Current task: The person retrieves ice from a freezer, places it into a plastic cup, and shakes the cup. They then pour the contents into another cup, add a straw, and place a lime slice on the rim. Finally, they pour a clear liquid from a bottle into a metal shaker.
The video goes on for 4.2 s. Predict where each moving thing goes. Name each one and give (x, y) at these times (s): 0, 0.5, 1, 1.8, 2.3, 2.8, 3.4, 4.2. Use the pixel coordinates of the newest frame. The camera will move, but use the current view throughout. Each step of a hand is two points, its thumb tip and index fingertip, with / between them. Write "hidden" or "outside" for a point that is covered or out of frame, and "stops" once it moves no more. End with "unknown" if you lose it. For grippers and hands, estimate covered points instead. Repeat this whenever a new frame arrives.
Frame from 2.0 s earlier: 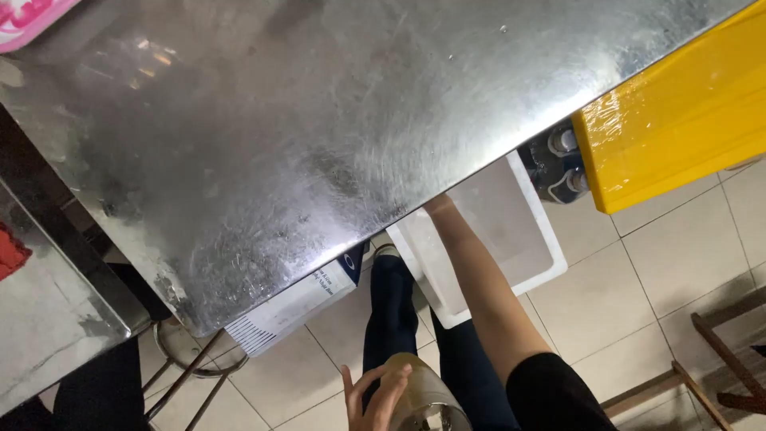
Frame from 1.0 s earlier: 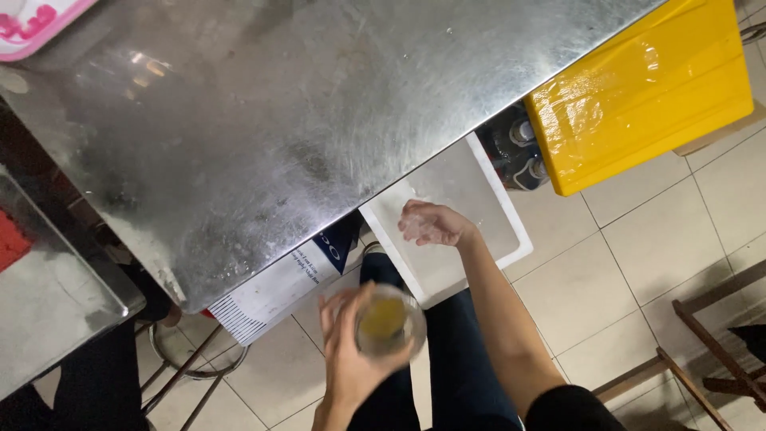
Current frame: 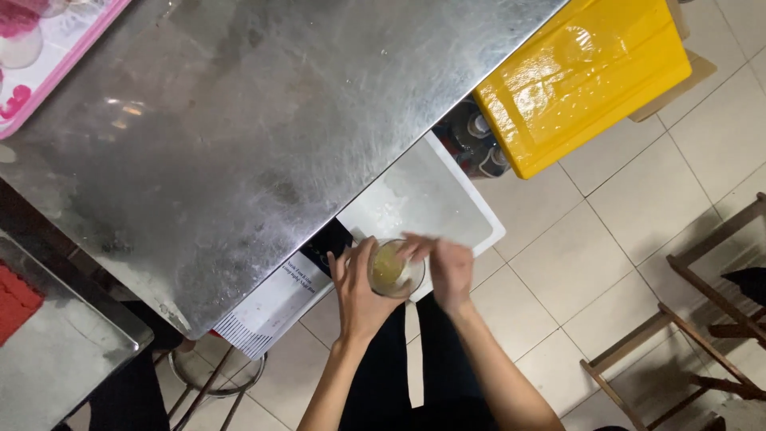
clear shaker body: (394, 268) (375, 318) (367, 305) (393, 270) (377, 313) (379, 376) (378, 419) (433, 423)
yellow cooler lid: (583, 81) (583, 81) (583, 81) (583, 81) (583, 81) (531, 154) (419, 210) (422, 215)
handful of ice: hidden hidden (374, 215) (402, 255) hidden hidden hidden hidden
left hand: (410, 283)/(376, 239) (394, 325)/(352, 286) (382, 312)/(344, 276) (409, 290)/(374, 242) (400, 335)/(358, 284) (405, 383)/(359, 335) outside/(359, 375) outside/(418, 378)
right hand: (442, 238)/(412, 262) (373, 200)/(375, 198) (367, 213)/(371, 222) (399, 266)/(393, 286) (541, 162)/(527, 177) (558, 254)/(549, 262) (510, 227)/(504, 219) (498, 236)/(525, 223)

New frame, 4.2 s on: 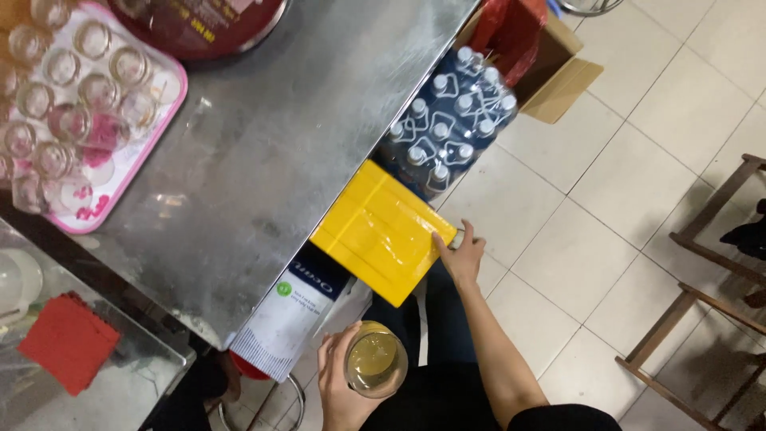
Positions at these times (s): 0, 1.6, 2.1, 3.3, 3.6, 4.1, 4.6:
clear shaker body: (375, 360) outside outside outside outside stops
yellow cooler lid: (381, 231) hidden (453, 45) stops
left hand: (401, 372)/(355, 327) outside outside outside outside outside outside
right hand: (435, 233)/(461, 220) outside outside outside outside outside outside

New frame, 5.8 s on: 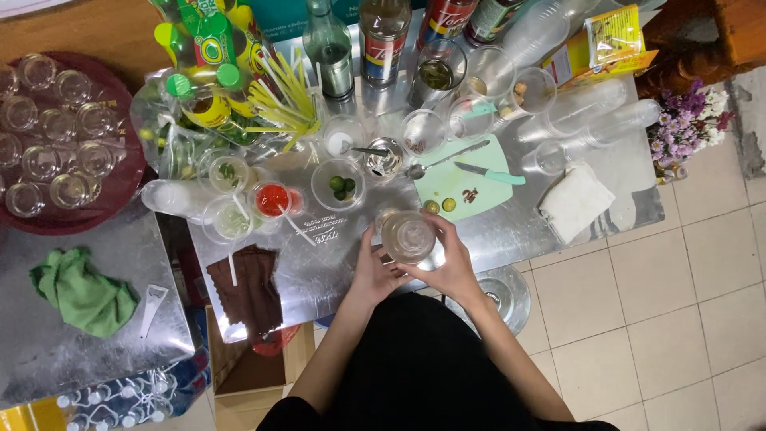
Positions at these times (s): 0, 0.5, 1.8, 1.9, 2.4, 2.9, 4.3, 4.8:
clear shaker body: (403, 237) (407, 237) (390, 229) (388, 231) (384, 227) (398, 232) outside outside
clear shaker strainer top: (410, 236) (410, 235) (388, 213) (384, 214) (383, 216) (408, 236) (558, 422) outside
small clear shaker cap: (414, 236) (414, 233) (378, 198) (373, 200) (371, 203) (416, 238) outside outside
left hand: (372, 224)/(398, 241) (392, 208)/(411, 214) (374, 196)/(411, 195) (367, 188)/(412, 179) (362, 200)/(396, 182) (385, 204)/(410, 214) (606, 371)/(593, 346) outside/(685, 392)
right hand: (399, 268)/(428, 218) (391, 273)/(425, 211) (360, 213)/(381, 182) (359, 217)/(380, 187) (357, 219)/(378, 191) (401, 250)/(413, 218) outside outside

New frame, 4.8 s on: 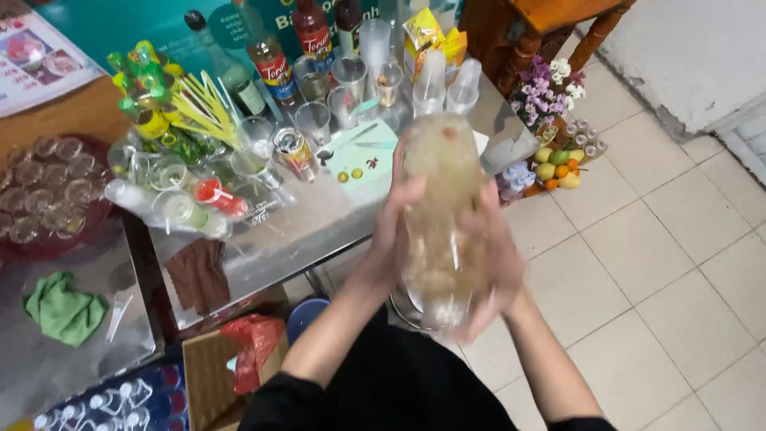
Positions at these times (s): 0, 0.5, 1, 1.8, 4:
clear shaker body: (440, 180) (421, 186) (426, 162) (426, 149) (416, 134)
clear shaker strainer top: (443, 273) (447, 232) (440, 237) (427, 237) (422, 182)
small clear shaker cap: (444, 314) (457, 259) (445, 274) (428, 282) (427, 207)
left hand: (433, 181)/(419, 130) (415, 157)/(393, 148) (423, 161)/(420, 124) (405, 139)/(440, 133) (391, 112)/(426, 119)
right hand: (443, 312)/(473, 257) (473, 317)/(452, 160) (431, 289)/(456, 164) (425, 247)/(451, 141) (441, 145)/(440, 135)

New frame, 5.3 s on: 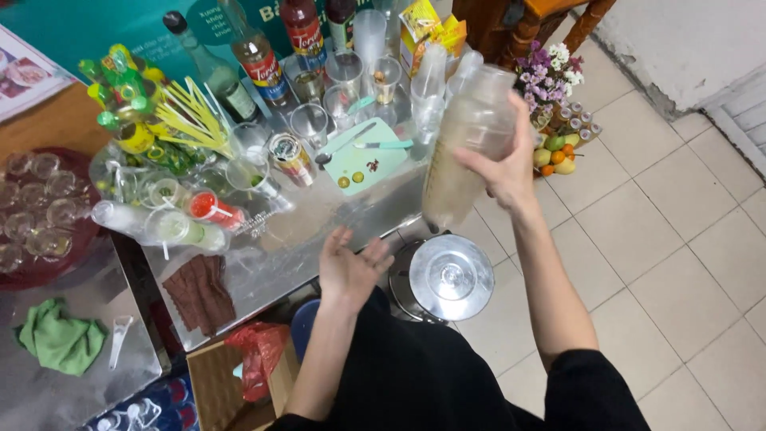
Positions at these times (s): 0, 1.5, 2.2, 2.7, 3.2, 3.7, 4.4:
clear shaker body: (458, 174) (385, 107) (388, 122) (329, 173) (338, 171) (348, 148) (354, 190)
clear shaker strainer top: (483, 110) (387, 89) (392, 108) (339, 160) (345, 153) (361, 141) (349, 182)
small clear shaker cap: (493, 81) (393, 78) (398, 102) (347, 151) (344, 130) (388, 76) (392, 114)
left hand: (341, 230)/(347, 233) (282, 179)/(303, 192) (285, 177)/(295, 177) (347, 191)/(308, 141) (349, 196)/(338, 140) (356, 168)/(354, 123) (383, 195)/(359, 187)
right hand: (445, 152)/(507, 85) (363, 120)/(422, 72) (365, 133)/(417, 96) (333, 180)/(359, 150) (347, 146)/(335, 127) (394, 87)/(378, 79) (387, 122)/(387, 106)

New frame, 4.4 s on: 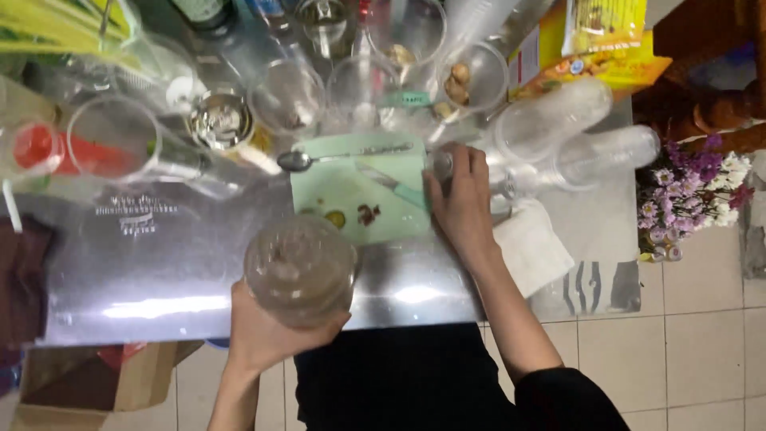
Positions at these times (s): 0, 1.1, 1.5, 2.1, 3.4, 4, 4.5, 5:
clear shaker body: (299, 281) (401, 333) (424, 324) (385, 318) (273, 248) (270, 254) (274, 266) (318, 284)
clear shaker strainer top: (299, 261) outside outside (537, 292) (447, 175) (452, 209) stops
small clear shaker cap: (444, 164) hidden hidden (440, 257) hidden hidden hidden hidden
clear plastic cup: (363, 93) (363, 93) (363, 93) (363, 93) (363, 93) (363, 97) (403, 177) (405, 269)
left hand: (342, 318)/(311, 278) (421, 382)/(397, 287) (444, 370)/(414, 283) (404, 353)/(376, 277) (320, 276)/(262, 203) (316, 288)/(245, 217) (308, 294)/(232, 235) (343, 298)/(290, 247)
right hand: (429, 174)/(444, 146) (418, 419)/(403, 316) outside/(499, 329) (600, 306)/(538, 176) (412, 169)/(489, 161) (370, 149)/(378, 137) (418, 229)/(413, 235) (382, 315)/(401, 306)

